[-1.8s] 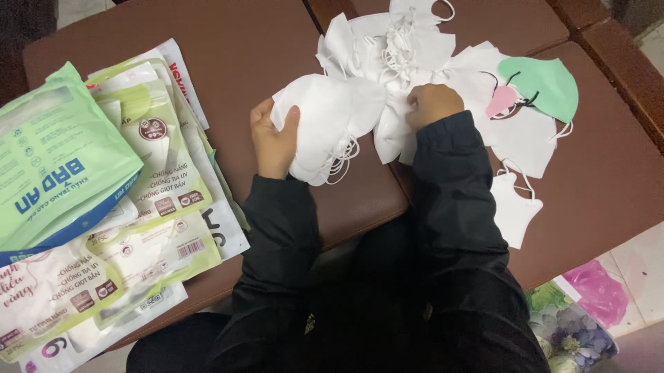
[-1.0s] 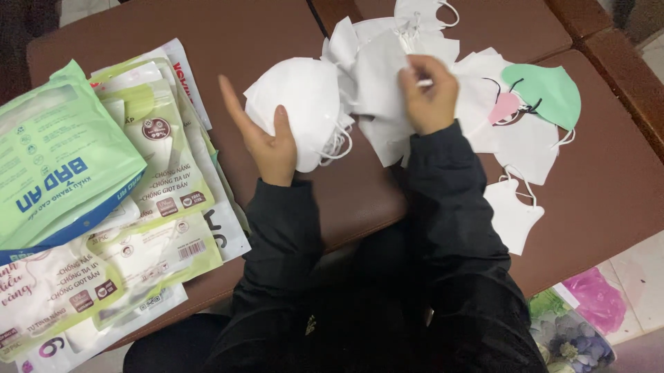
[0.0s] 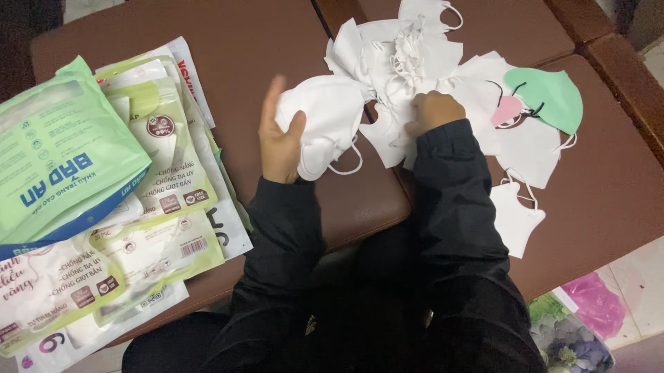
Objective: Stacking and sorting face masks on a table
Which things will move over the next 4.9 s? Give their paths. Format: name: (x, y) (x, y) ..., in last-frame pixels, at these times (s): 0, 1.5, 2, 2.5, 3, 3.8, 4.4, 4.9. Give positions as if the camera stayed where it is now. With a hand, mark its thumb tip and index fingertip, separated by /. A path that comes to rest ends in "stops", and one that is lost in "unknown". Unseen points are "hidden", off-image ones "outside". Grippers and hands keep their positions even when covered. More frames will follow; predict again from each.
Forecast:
stack of white face masks: (322, 124) (327, 126) (329, 144) (327, 122) (335, 126) (334, 129) (338, 127) (264, 95)
white face mask: hidden (397, 123) (352, 100) (331, 109) hidden hidden hidden hidden
white face mask: hidden hidden hidden (399, 115) (395, 75) (340, 120) (340, 120) hidden
white face mask: hidden hidden hidden hidden hidden (422, 117) (421, 45) (263, 87)
left hand: (299, 111)/(276, 79) (303, 114)/(304, 100) (285, 97)/(321, 110) (307, 110)/(275, 74) (305, 102)/(317, 100) (319, 115)/(312, 97) (311, 109)/(317, 99) (245, 104)/(246, 91)
right hand: (411, 125)/(415, 106) (412, 114)/(414, 105) (398, 106)/(380, 110) (392, 133)/(396, 114) (419, 82)/(411, 70) (422, 121)/(422, 107) (446, 68)/(444, 81) (357, 102)/(356, 90)

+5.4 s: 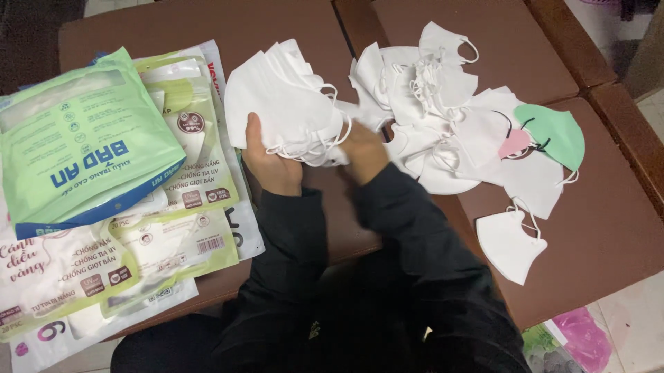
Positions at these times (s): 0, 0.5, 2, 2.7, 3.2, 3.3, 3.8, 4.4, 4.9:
stack of white face masks: (282, 102) (317, 115) (328, 125) (328, 128) (337, 133) (332, 131) (330, 125) (334, 131) (331, 125)
white face mask: hidden hidden (393, 137) (394, 133) (361, 124) (349, 125) (333, 121) hidden hidden
white face mask: hidden hidden hidden hidden hidden hidden (391, 142) (360, 131) (333, 123)
left hand: (249, 115)/(255, 104) (301, 109)/(292, 102) (317, 118)/(264, 88) (315, 124)/(331, 122) (338, 127)/(336, 121) (326, 123)/(326, 118) (315, 122)/(322, 111) (336, 117)/(340, 118) (311, 110)/(316, 113)
right hand: (330, 137)/(323, 122) (405, 145)/(412, 127) (395, 140)/(420, 110) (417, 119)/(432, 113) (390, 120)/(392, 116) (401, 113)/(405, 104) (409, 122)/(417, 109) (395, 117)/(397, 114) (403, 129)/(413, 124)

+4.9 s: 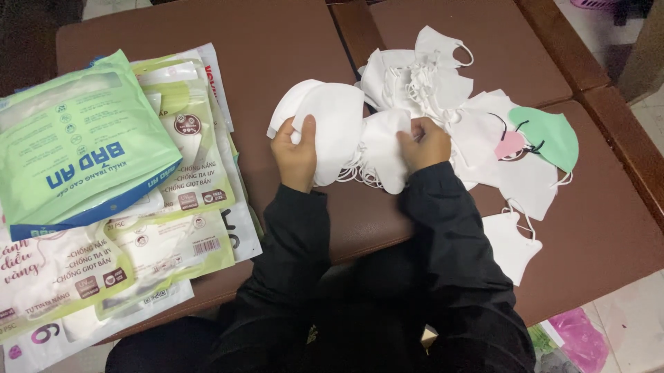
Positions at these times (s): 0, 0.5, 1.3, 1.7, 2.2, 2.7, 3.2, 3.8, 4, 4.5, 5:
stack of white face masks: (328, 128) (322, 130) (322, 124) (322, 125) (333, 138) (341, 139) (329, 125) (344, 141) (344, 136) (348, 147) (328, 123)
white face mask: (388, 145) (381, 123) (328, 122) (328, 123) hidden hidden hidden hidden hidden hidden hidden
white face mask: hidden hidden (390, 145) (387, 145) (367, 124) (346, 133) hidden hidden hidden hidden hidden
white face mask: hidden hidden hidden hidden hidden (391, 146) (418, 111) (370, 128) (409, 96) (363, 136) (330, 116)
left hand: (308, 114)/(313, 116) (309, 113)/(323, 117) (305, 112)/(305, 110) (307, 112)/(307, 110) (329, 115)/(331, 116) (328, 127)/(325, 124) (309, 119)/(308, 112) (321, 115)/(338, 118) (318, 122)/(326, 120) (343, 122)/(348, 123) (297, 109)/(301, 105)
right hand: (400, 132)/(410, 127) (410, 114)/(416, 116) (425, 129)/(425, 127) (406, 145)/(412, 141) (407, 115)/(412, 110) (405, 138)/(416, 126) (465, 100)/(466, 95) (412, 111)/(412, 110) (453, 106)/(452, 102) (402, 116)/(401, 113) (396, 141)/(406, 131)

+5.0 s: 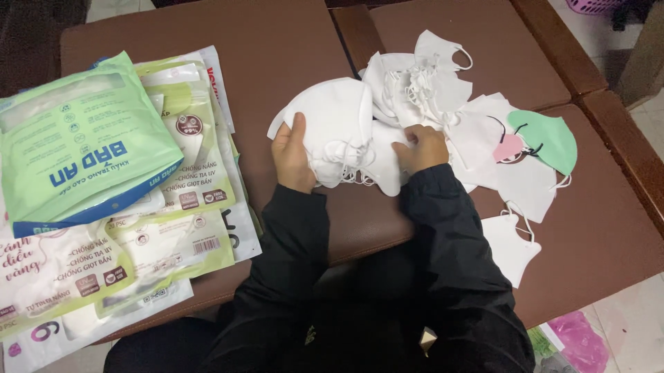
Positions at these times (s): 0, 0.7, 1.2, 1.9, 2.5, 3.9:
stack of white face masks: (330, 126) (335, 143) (350, 145) (347, 144) (328, 126) (352, 141)
white face mask: (388, 155) (380, 132) (375, 138) (371, 140) (335, 122) hidden
left hand: (300, 113)/(304, 109) (321, 116)/(333, 120) (335, 124)/(342, 124) (333, 117)/(343, 125) (313, 125)/(315, 117) (335, 127)/(334, 122)
right hand: (397, 145)/(407, 134) (422, 112)/(424, 114) (408, 114)/(414, 110) (410, 113)/(409, 122) (398, 132)/(408, 120) (466, 145)/(505, 120)

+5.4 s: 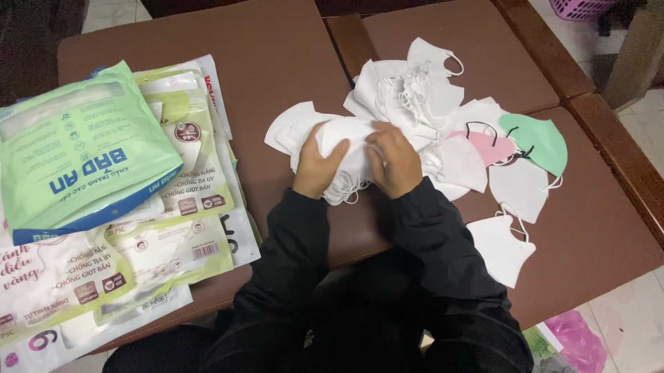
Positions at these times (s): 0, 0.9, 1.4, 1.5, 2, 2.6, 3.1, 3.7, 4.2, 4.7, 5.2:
stack of white face masks: (342, 150) (310, 122) (356, 126) (353, 118) (343, 107) (344, 129) (301, 100) (296, 103) (321, 112) (317, 110) (318, 117)
white face mask: hidden (371, 117) (373, 111) (366, 108) (347, 101) hidden hidden hidden hidden hidden hidden
white face mask: hidden hidden hidden hidden hidden hidden (352, 131) (398, 98) (337, 108) (325, 107) hidden
left hand: (349, 141)/(337, 121) (295, 119)/(295, 108) (346, 113)/(347, 118) (341, 114)/(339, 113) (321, 111)/(315, 114) (320, 98)/(334, 98) (282, 110)/(263, 95) (286, 123)/(293, 113) (314, 119)/(313, 125) (302, 119)/(312, 114) (306, 115)/(304, 116)
right hand: (369, 145)/(368, 140) (391, 124)/(400, 120) (388, 122)/(394, 121) (382, 125)/(389, 124) (423, 112)/(424, 114) (384, 127)/(387, 121) (364, 145)/(382, 128) (415, 106)/(422, 97) (374, 146)/(394, 104) (400, 125)/(398, 121) (342, 155)/(349, 117)

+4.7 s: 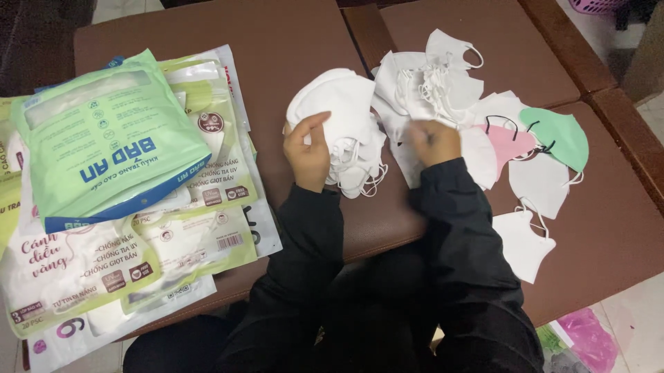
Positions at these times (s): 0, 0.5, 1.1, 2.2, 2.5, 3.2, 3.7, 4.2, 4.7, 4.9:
stack of white face masks: (332, 112) (332, 118) (299, 98) (305, 105) (326, 117) (311, 107) (307, 106) (303, 107) (308, 108) (301, 107)
white face mask: hidden hidden (352, 144) (387, 124) (387, 119) (322, 111) (318, 111) hidden hidden hidden
white face mask: hidden hidden hidden hidden hidden (351, 155) (351, 151) (391, 111) (317, 115) (309, 113)
left hand: (317, 121)/(327, 115) (320, 116)/(318, 117) (277, 115)/(282, 123) (285, 118)/(266, 100) (317, 120)/(323, 109) (290, 112)/(292, 110) (285, 112)/(288, 109) (284, 112)/(286, 107) (294, 109)/(295, 110) (281, 109)/(286, 110)
right hand: (413, 126)/(411, 121) (357, 157)/(365, 118) (365, 153)/(366, 146) (402, 119)/(419, 103) (410, 112)/(423, 94) (350, 148)/(371, 116) (356, 144)/(370, 115) (417, 106)/(418, 105) (370, 121)/(382, 110) (348, 146)/(370, 114)

